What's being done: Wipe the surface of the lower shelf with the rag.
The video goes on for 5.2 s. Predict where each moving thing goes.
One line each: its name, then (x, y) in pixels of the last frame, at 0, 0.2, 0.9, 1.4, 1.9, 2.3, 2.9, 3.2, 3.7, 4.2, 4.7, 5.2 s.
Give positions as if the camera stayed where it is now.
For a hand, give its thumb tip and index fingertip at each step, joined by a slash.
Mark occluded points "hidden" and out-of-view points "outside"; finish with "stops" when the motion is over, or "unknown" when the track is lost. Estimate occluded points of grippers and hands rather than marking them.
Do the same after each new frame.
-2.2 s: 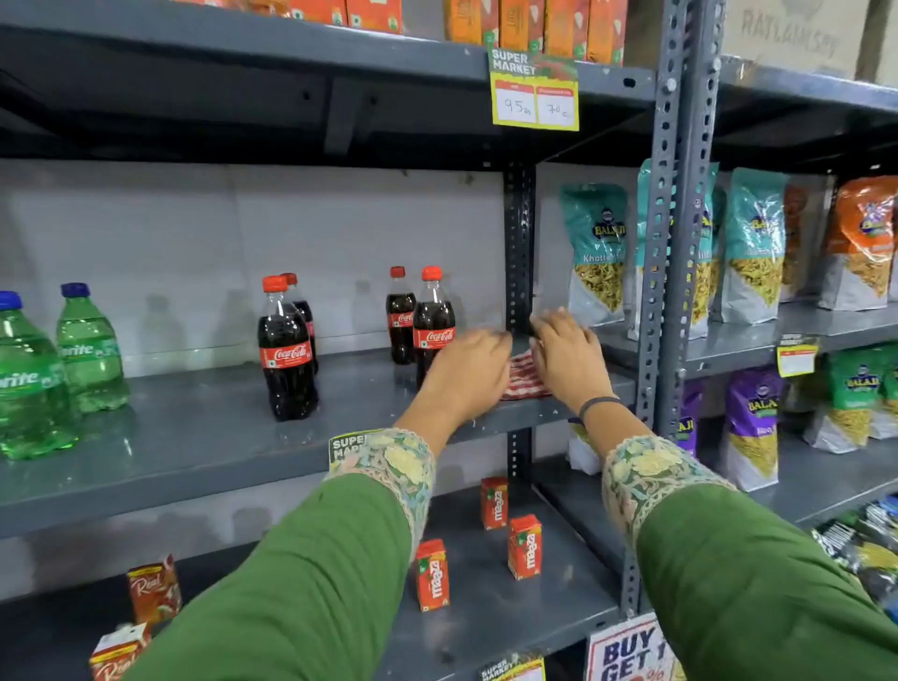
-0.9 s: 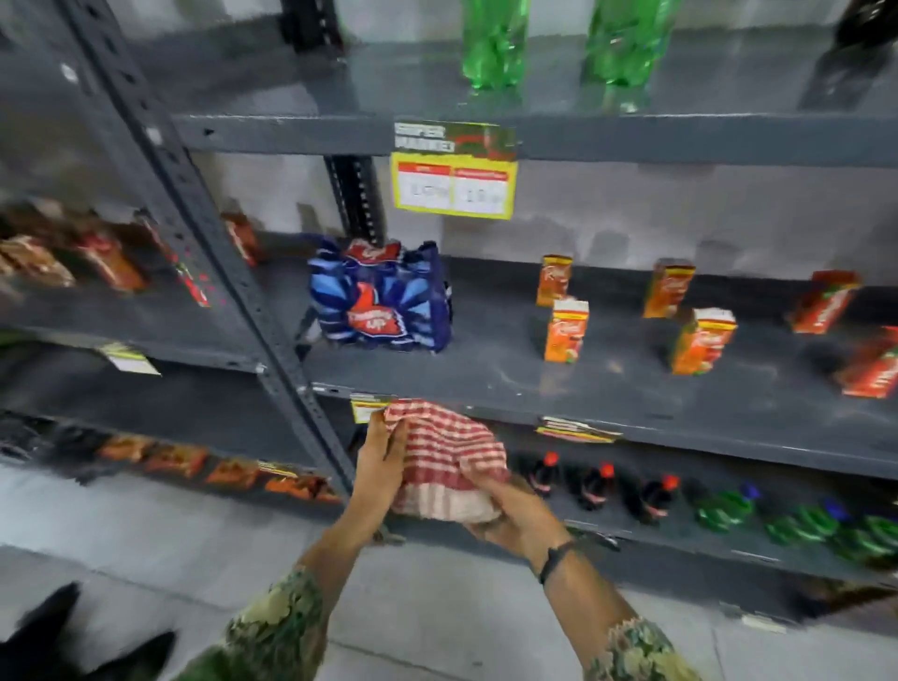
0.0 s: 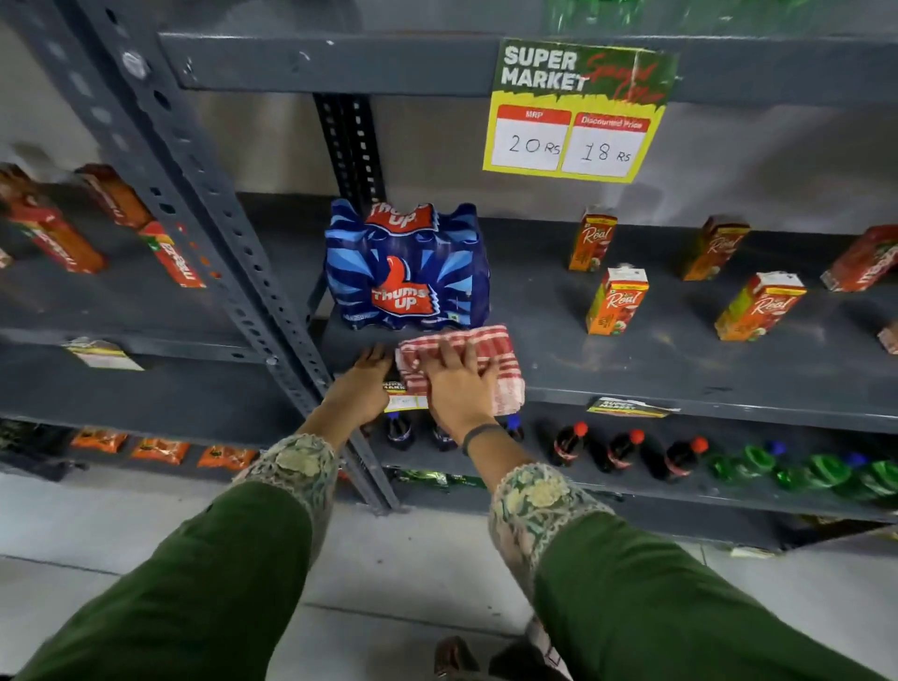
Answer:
red and white checkered rag: (463, 365) (468, 378) (514, 419) (650, 388) (627, 386) (847, 374) (756, 400) (778, 432) outside (894, 380) outside outside
left hand: (381, 389)/(390, 345) (391, 380)/(385, 357) (422, 381)/(400, 349) (533, 391)/(518, 349) (530, 388)/(517, 351) (620, 393)/(603, 351) (629, 402)/(617, 364) (700, 411)/(687, 361) (794, 393)/(760, 353) (792, 393)/(762, 352) (796, 393)/(765, 352) outside/(890, 352)
right hand: (440, 385)/(428, 355) (456, 395)/(436, 373) (529, 422)/(508, 396) (660, 382)/(648, 370) (623, 391)/(608, 371) (846, 373)/(851, 369) (774, 393)/(770, 382) (798, 428)/(770, 402) outside outside/(860, 363) outside outside

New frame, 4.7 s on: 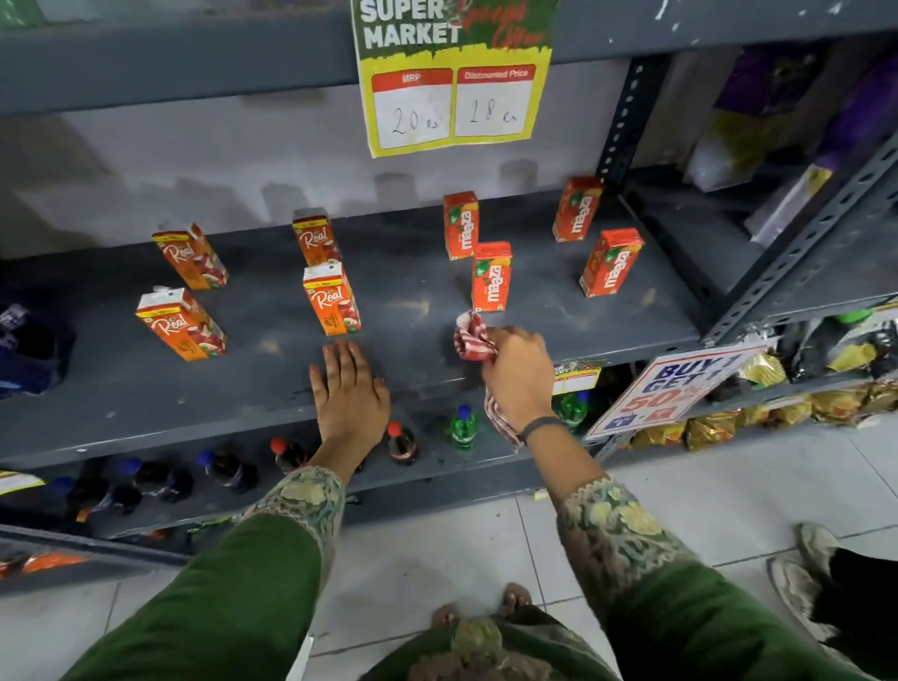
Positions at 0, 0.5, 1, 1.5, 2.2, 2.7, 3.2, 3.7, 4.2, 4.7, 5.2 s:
red and white checkered rag: (485, 358) (639, 321) (573, 339) (625, 344) (657, 324) (584, 303) (545, 335) (568, 325) (430, 389) (400, 299) (393, 422)
left hand: (373, 376)/(347, 341) (473, 355)/(450, 316) (500, 354)/(473, 322) (510, 351)/(475, 322) (512, 351)/(477, 322) (478, 351)/(454, 313) (470, 360)/(445, 328) (448, 371)/(422, 337) (311, 373)/(283, 341) stops
right hand: (498, 354)/(486, 338) (652, 307)/(654, 303) (580, 344)/(561, 324) (640, 335)/(615, 318) (672, 324)/(645, 324) (611, 289)/(580, 277) (563, 336)/(545, 325) (598, 339)/(590, 299) (452, 398)/(428, 369) (405, 296)/(404, 290) (404, 419)/(388, 431)

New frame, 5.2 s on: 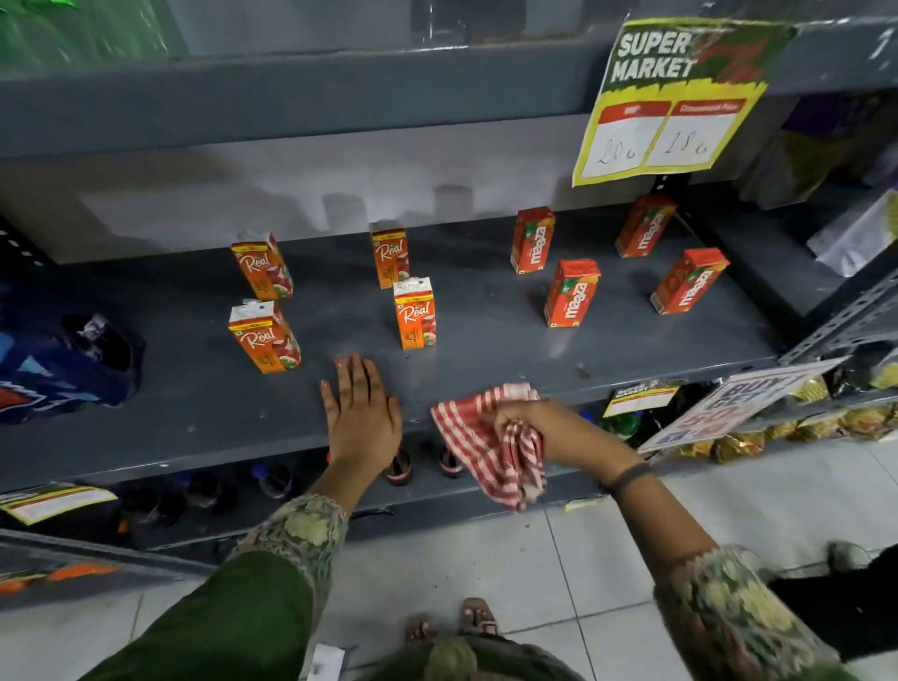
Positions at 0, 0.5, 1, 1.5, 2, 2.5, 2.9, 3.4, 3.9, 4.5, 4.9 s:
red and white checkered rag: (492, 442) (489, 381) (505, 403) (440, 426) (325, 369) (348, 401) (218, 498) (176, 347) (153, 429) (45, 503) (37, 470)
left hand: (390, 393)/(362, 357) (387, 377)/(356, 338) (424, 336)/(402, 301) (349, 380)/(342, 347) (227, 418)/(196, 380) (221, 421)/(200, 382) (153, 452)/(137, 415) (118, 454)/(84, 421) (107, 461)/(95, 420) outside/(30, 441) outside
right hand: (502, 439)/(490, 452) (512, 379)/(486, 370) (513, 413)/(514, 403) (459, 426)/(436, 413) (343, 360)/(334, 350) (374, 404)/(358, 376) (247, 489)/(209, 472) (186, 331)/(199, 328) (196, 419)/(151, 409) (68, 493)/(37, 470) (52, 485)/(54, 469)

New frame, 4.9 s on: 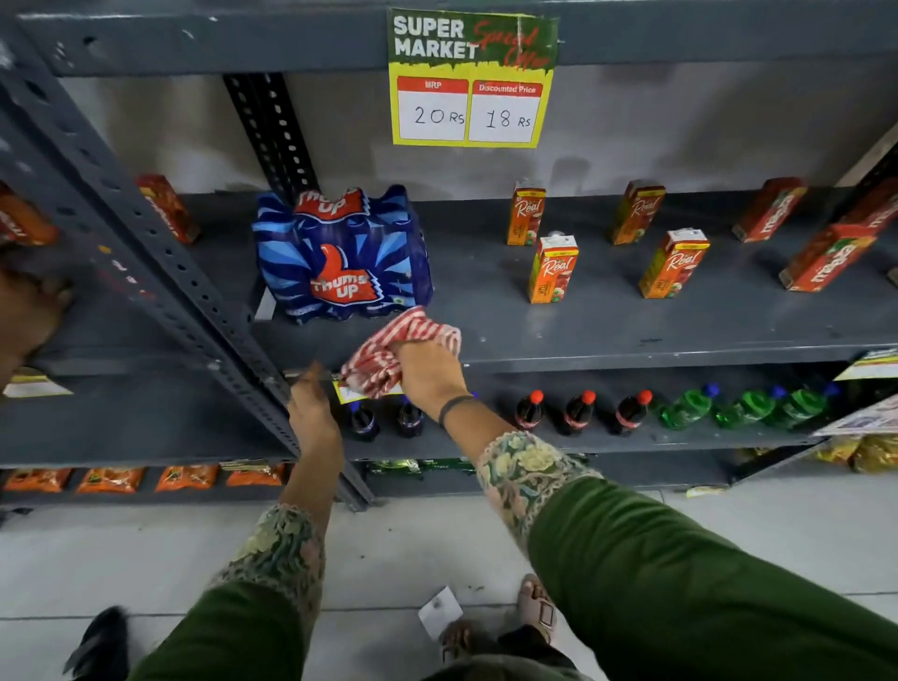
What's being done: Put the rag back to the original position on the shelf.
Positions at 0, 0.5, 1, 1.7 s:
red and white checkered rag: (394, 351) (473, 365) outside outside
left hand: (322, 366)/(329, 375) (432, 352)/(437, 362) (826, 325)/(835, 292) outside
right hand: (412, 363)/(397, 354) (470, 375)/(468, 357) outside outside

